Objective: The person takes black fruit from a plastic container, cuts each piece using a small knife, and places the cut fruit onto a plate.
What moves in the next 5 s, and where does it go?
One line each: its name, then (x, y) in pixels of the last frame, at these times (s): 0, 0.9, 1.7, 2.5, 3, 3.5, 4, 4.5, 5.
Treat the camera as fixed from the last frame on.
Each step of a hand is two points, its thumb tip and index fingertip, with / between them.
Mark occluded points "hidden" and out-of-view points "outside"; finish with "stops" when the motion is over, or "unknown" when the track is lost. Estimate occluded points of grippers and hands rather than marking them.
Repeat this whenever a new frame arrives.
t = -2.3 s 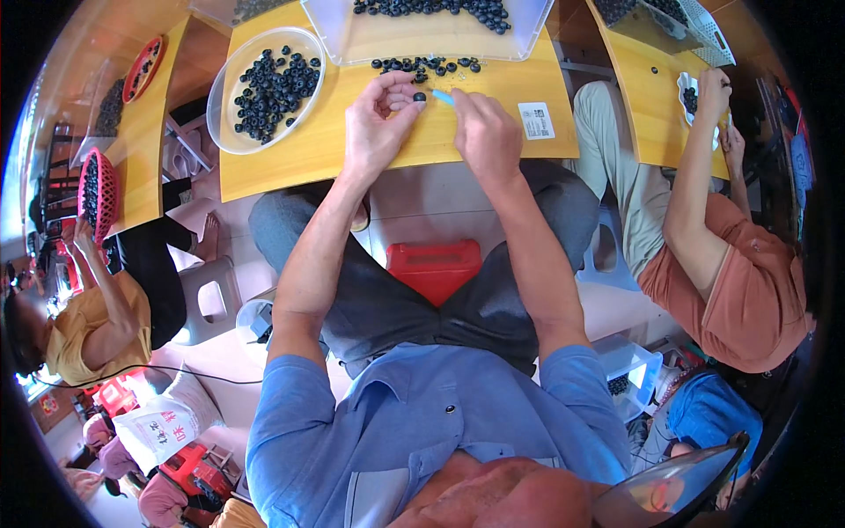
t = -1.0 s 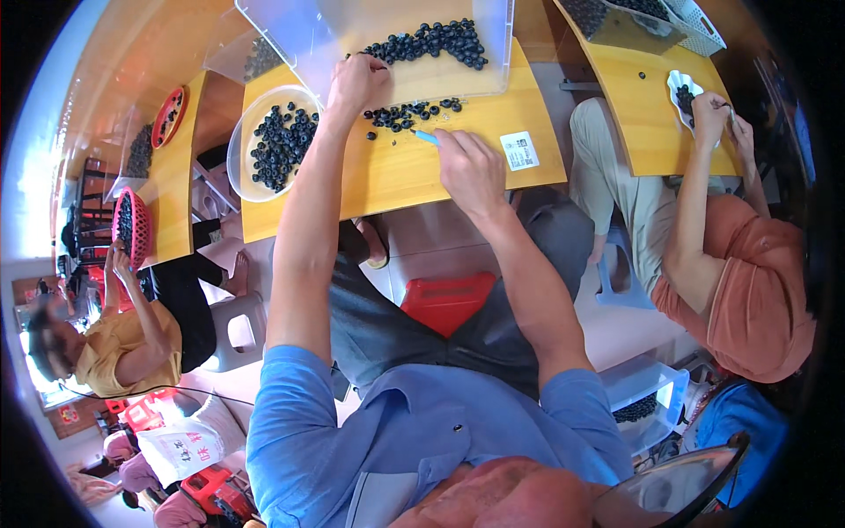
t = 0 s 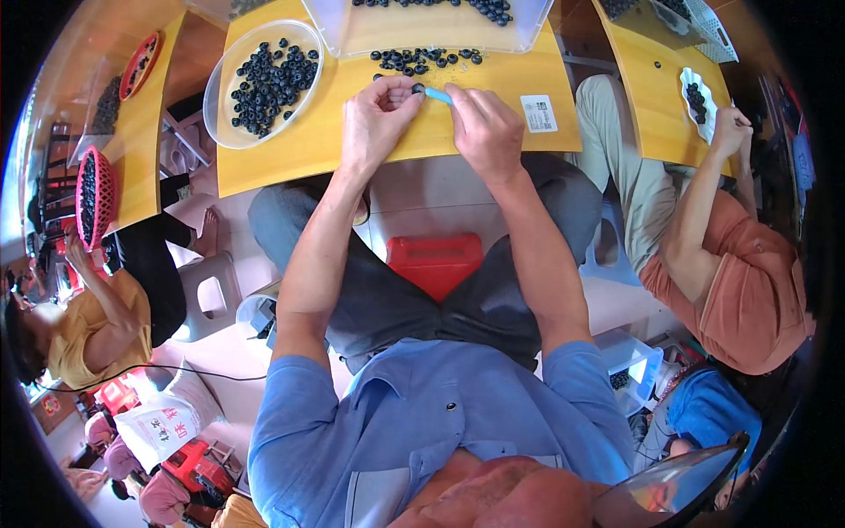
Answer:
small black fruit: (419, 88) (284, 71) (353, 75) (413, 90) (415, 94) (366, 73) hidden hidden hidden
left hand: (418, 96)/(410, 85) (290, 75)/(281, 69) (356, 80)/(353, 68) (402, 91)/(404, 81) (403, 93)/(407, 86) (355, 81)/(356, 69) (394, 16)/(394, 5) (398, 11)/(390, 4) (393, 22)/(389, 14)

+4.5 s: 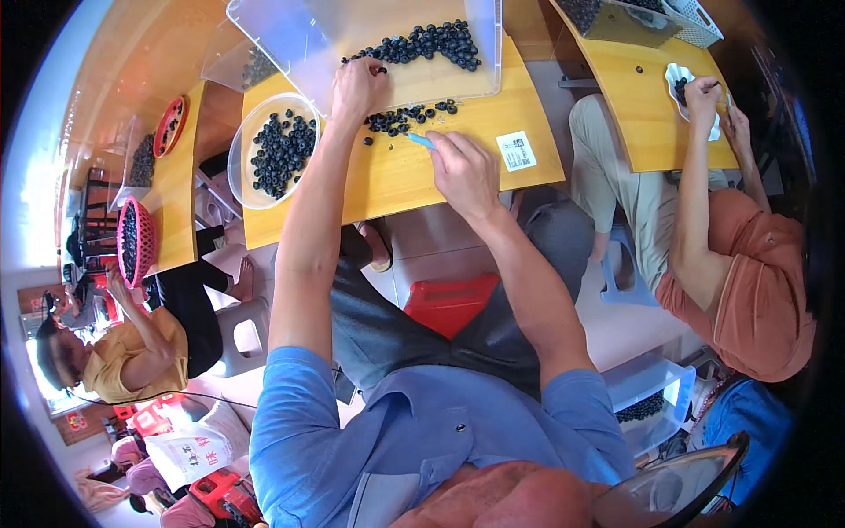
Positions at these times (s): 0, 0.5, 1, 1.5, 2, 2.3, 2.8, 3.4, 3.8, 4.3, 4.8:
small black fruit: (382, 70) (379, 83) (407, 140) (409, 141) (408, 142) (406, 141) (340, 129) hidden hidden hidden hidden
small black fruit: hidden hidden hidden hidden hidden hidden hidden hidden (375, 71) (401, 134) (409, 143)
left hand: (384, 72)/(378, 65) (381, 83)/(377, 75) (407, 148)/(403, 133) (410, 149)/(404, 136) (408, 149)/(401, 139) (407, 150)/(399, 139) (342, 139)/(333, 124) (371, 69)/(361, 67) (375, 71)/(370, 67) (399, 141)/(396, 125) (413, 152)/(408, 136)

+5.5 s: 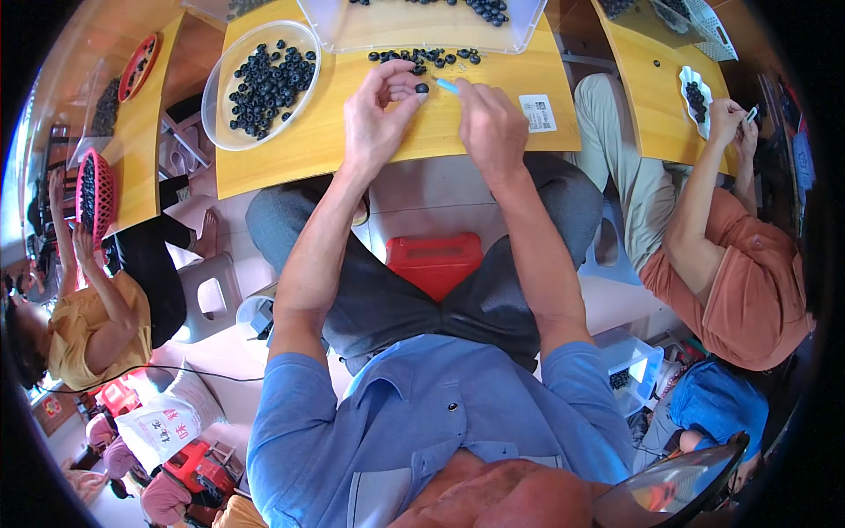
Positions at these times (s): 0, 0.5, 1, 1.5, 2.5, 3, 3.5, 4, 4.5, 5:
small black fruit: (422, 88) (300, 60) hidden hidden hidden hidden hidden hidden hidden hidden
small black fruit: hidden hidden hidden (380, 12) (390, 7) (388, 47) (415, 79) (421, 84) stops
left hand: (420, 95)/(408, 62) (302, 71)/(295, 56) (365, 6)/(363, 4) (373, 9)/outside (396, 7)/(391, 2) (379, 44)/(384, 43) (415, 86)/(413, 75) (423, 88)/(413, 66) (421, 93)/(412, 65) (418, 94)/(414, 76)

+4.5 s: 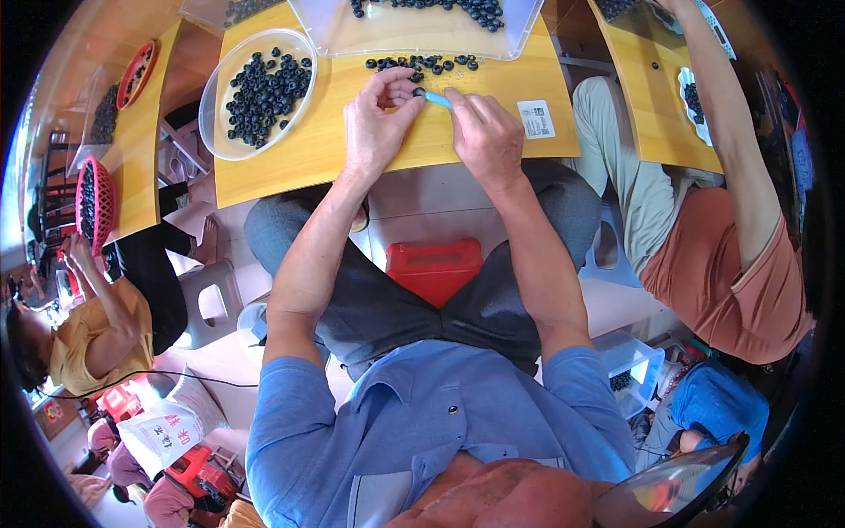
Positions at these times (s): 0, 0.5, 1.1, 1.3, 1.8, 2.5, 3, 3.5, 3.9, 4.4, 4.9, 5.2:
small blue-handled knife: (440, 100) (447, 91) (442, 95) (440, 96) (433, 97) (430, 95) (434, 97) (445, 89) (465, 91) (455, 100) (447, 101) (445, 99)
small black fruit: hidden hidden hidden hidden hidden (427, 19) (397, 46) (425, 95) (443, 98) (431, 97) (419, 90) (422, 90)
left hand: (419, 100)/(409, 73) (415, 102)/(411, 83) (265, 70)/(260, 57) (348, 40)/(352, 25) (445, 20)/outside (426, 22)/(431, 12) (401, 52)/(388, 40) (429, 105)/(414, 88) (444, 106)/(436, 86) (431, 108)/(422, 94) (422, 97)/(410, 84) (423, 99)/(411, 86)
right hand: (460, 112)/(451, 93) (466, 108)/(460, 89) (461, 107)/(456, 89) (459, 106)/(455, 90) (455, 109)/(450, 95) (451, 109)/(447, 94) (454, 109)/(449, 98) (435, 102)/(436, 85) (450, 100)/(452, 91) (443, 104)/(444, 93) (457, 107)/(458, 89) (457, 105)/(456, 89)

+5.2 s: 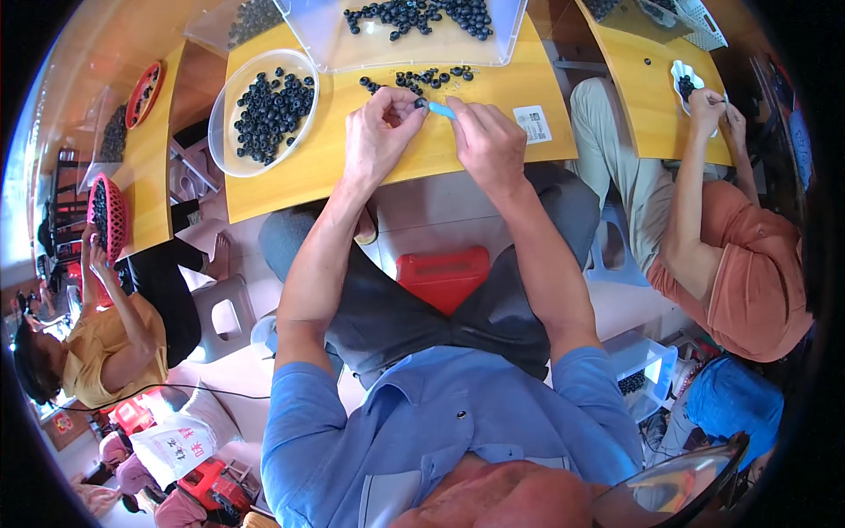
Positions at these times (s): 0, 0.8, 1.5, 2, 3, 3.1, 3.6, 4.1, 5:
small blue-handled knife: (442, 111) (453, 103) (428, 107) (429, 109) (438, 102) (434, 109) (427, 119) (432, 108) (433, 100)
small black fruit: hidden hidden hidden (387, 35) (399, 112) (404, 113) (408, 114) (403, 111) hidden
left hand: (422, 111)/(410, 100) (279, 114)/(263, 102) (386, 28)/(377, 29) (387, 42)/(380, 37) (400, 118)/(395, 110) (404, 119)/(396, 111) (406, 120)/(400, 111) (402, 120)/(395, 110) (285, 249)/(266, 240)
right hand: (455, 116)/(453, 101) (465, 112)/(462, 98) (447, 118)/(447, 112) (448, 119)/(448, 113) (448, 112)/(448, 96) (447, 119)/(445, 100) (447, 128)/(435, 108) (454, 123)/(441, 102) (445, 111)/(444, 97)

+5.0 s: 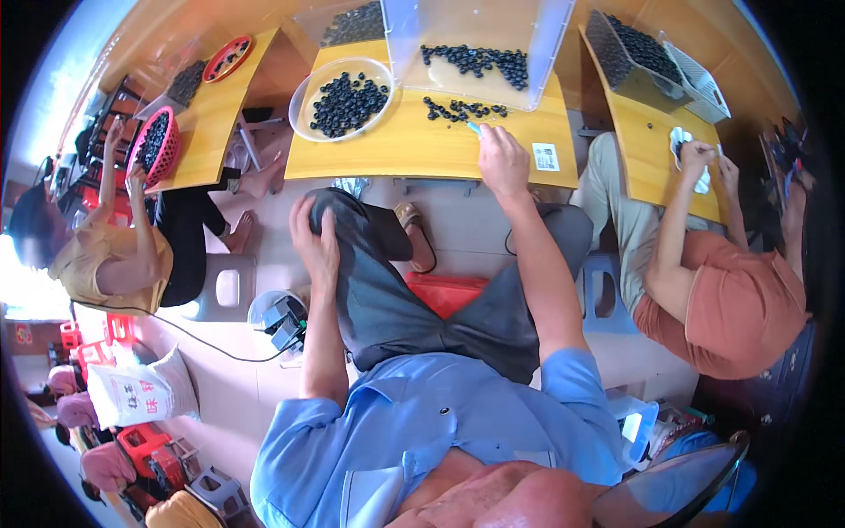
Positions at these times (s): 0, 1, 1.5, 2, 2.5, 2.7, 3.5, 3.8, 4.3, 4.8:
small blue-handled knife: (475, 128) (478, 129) (477, 132) (472, 135) (459, 133) (459, 135) (482, 141) (479, 144) (471, 149) (479, 140)
left hand: (327, 211)/(313, 199) (324, 263)/(317, 247) (351, 283)/(349, 271) (380, 239)/(377, 236) (469, 71)/(471, 67) (469, 78)/(469, 75) (451, 138)/(448, 130) (452, 145)/(447, 139) stops
right hand: (483, 138)/(484, 128) (485, 138)/(487, 130) (484, 141)/(487, 133) (482, 145)/(483, 135) (469, 150)/(474, 137) (470, 152)/(474, 138) (491, 150)/(489, 136) (486, 152)/(484, 136) (483, 156)/(478, 140) (488, 151)/(486, 137)

